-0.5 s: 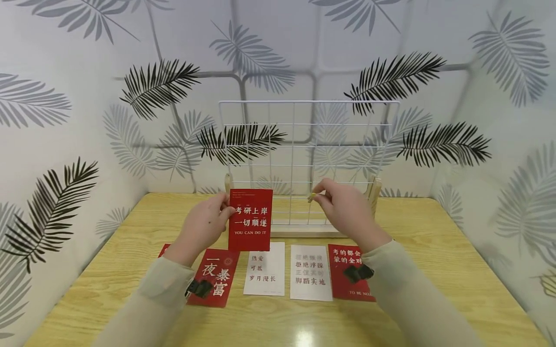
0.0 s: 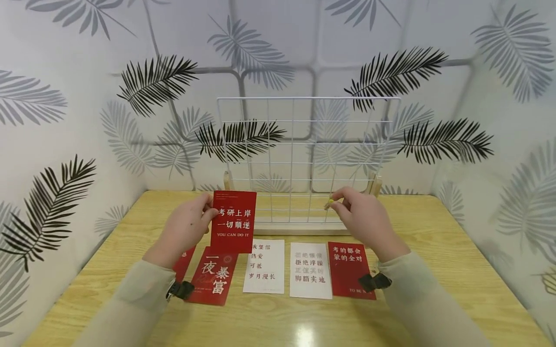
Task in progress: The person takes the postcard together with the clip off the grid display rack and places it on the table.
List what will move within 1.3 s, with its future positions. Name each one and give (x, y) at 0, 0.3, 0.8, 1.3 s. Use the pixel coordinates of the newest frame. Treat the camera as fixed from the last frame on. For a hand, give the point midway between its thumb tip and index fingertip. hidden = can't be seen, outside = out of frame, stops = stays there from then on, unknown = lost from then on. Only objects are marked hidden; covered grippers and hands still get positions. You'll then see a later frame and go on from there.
red "YOU CAN DO IT" postcard: (234, 222) (222, 222) (202, 217) (202, 211)
small wooden clip with yellow decoration: (328, 204) (336, 207) (362, 217) (392, 236)
left hand: (223, 209) (213, 209) (193, 207) (193, 201)
right hand: (328, 201) (335, 206) (356, 215) (383, 232)

